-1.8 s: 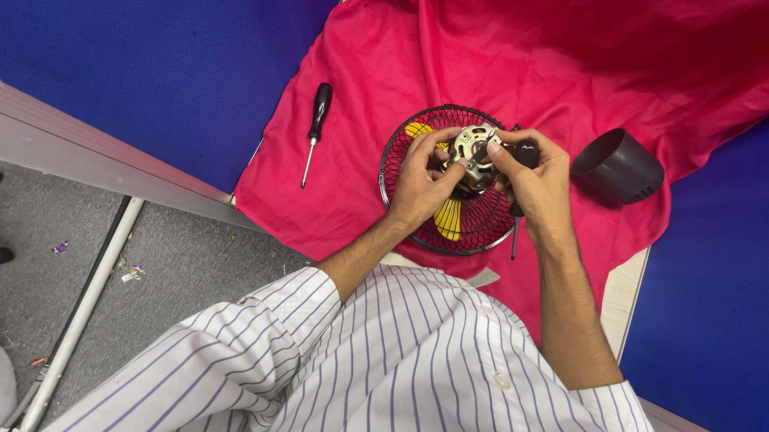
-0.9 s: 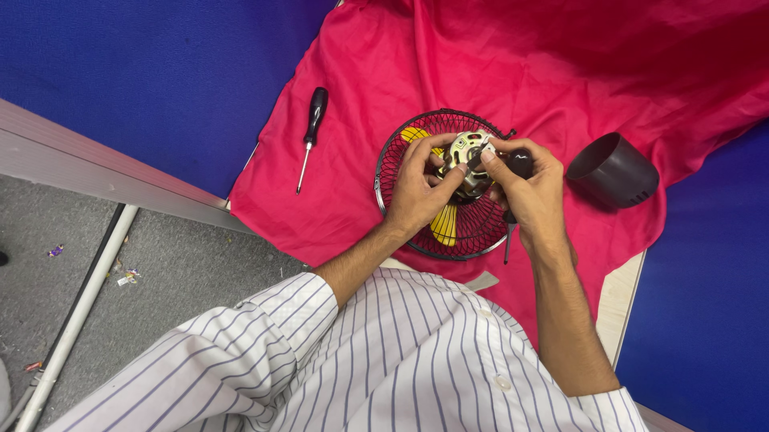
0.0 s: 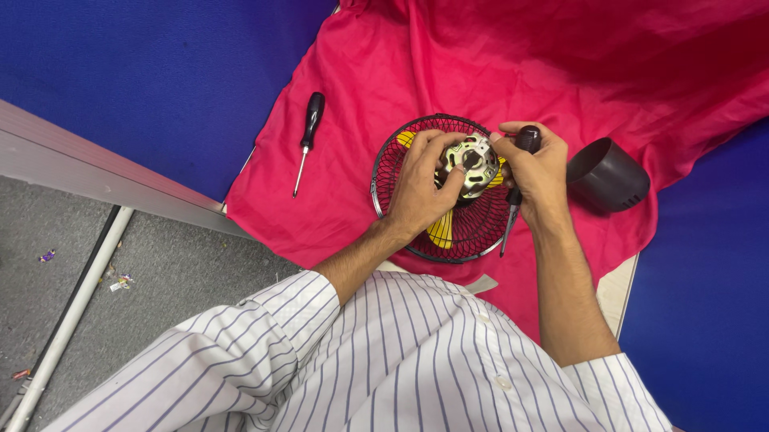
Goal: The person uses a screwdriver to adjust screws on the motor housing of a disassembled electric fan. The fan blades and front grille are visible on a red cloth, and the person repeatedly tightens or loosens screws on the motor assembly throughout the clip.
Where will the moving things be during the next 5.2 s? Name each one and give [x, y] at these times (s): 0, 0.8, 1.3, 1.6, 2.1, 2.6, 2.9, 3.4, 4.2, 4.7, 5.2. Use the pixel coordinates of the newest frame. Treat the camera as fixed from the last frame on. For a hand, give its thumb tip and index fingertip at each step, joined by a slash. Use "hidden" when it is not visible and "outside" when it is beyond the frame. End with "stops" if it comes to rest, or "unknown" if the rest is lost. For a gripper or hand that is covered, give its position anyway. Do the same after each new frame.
large black-handled screwdriver: [518, 182] [588, 103] [557, 103] [556, 96] [537, 83] [539, 86] [530, 89] [540, 91] [537, 94] stops
left hand: [461, 169]/[462, 137] [476, 167]/[471, 145] stops
right hand: [492, 136]/[500, 128] [694, 30]/[625, 78] [636, 29]/[584, 78] [639, 15]/[582, 69] [592, 34]/outside [526, 49]/[572, 5] [528, 64]/[574, 10] [539, 61]/[588, 24] [548, 59]/[587, 28] stops

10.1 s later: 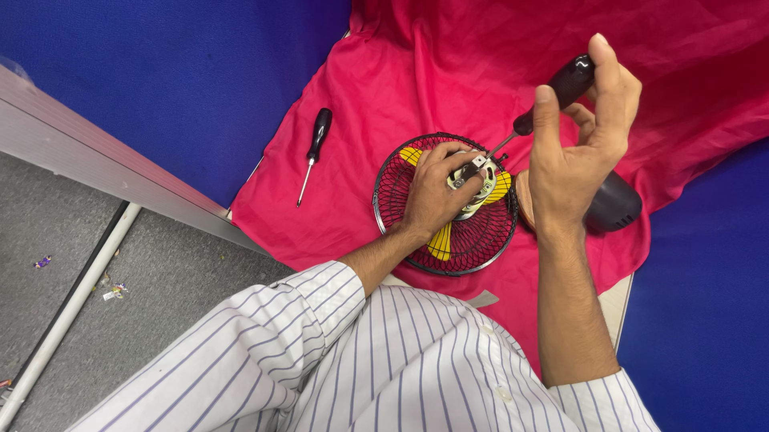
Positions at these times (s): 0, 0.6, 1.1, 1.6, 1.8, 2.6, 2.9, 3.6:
large black-handled screwdriver: [538, 109] [539, 109] [553, 109] [546, 111] [547, 111] [558, 111] [554, 109] [553, 106]
left hand: [482, 178]/[479, 154] [484, 175]/[478, 153] [531, 226]/[529, 204] [570, 320]/[573, 332] [576, 321]/[564, 316] [572, 314]/[556, 276] [580, 318]/[562, 279] [541, 202]/[534, 193]
right hand: [542, 90]/[591, 51] [539, 91]/[589, 52] [554, 84]/[603, 50] [543, 86]/[589, 50] [547, 86]/[595, 53] [559, 86]/[615, 52] [557, 86]/[612, 51] [566, 86]/[610, 43]

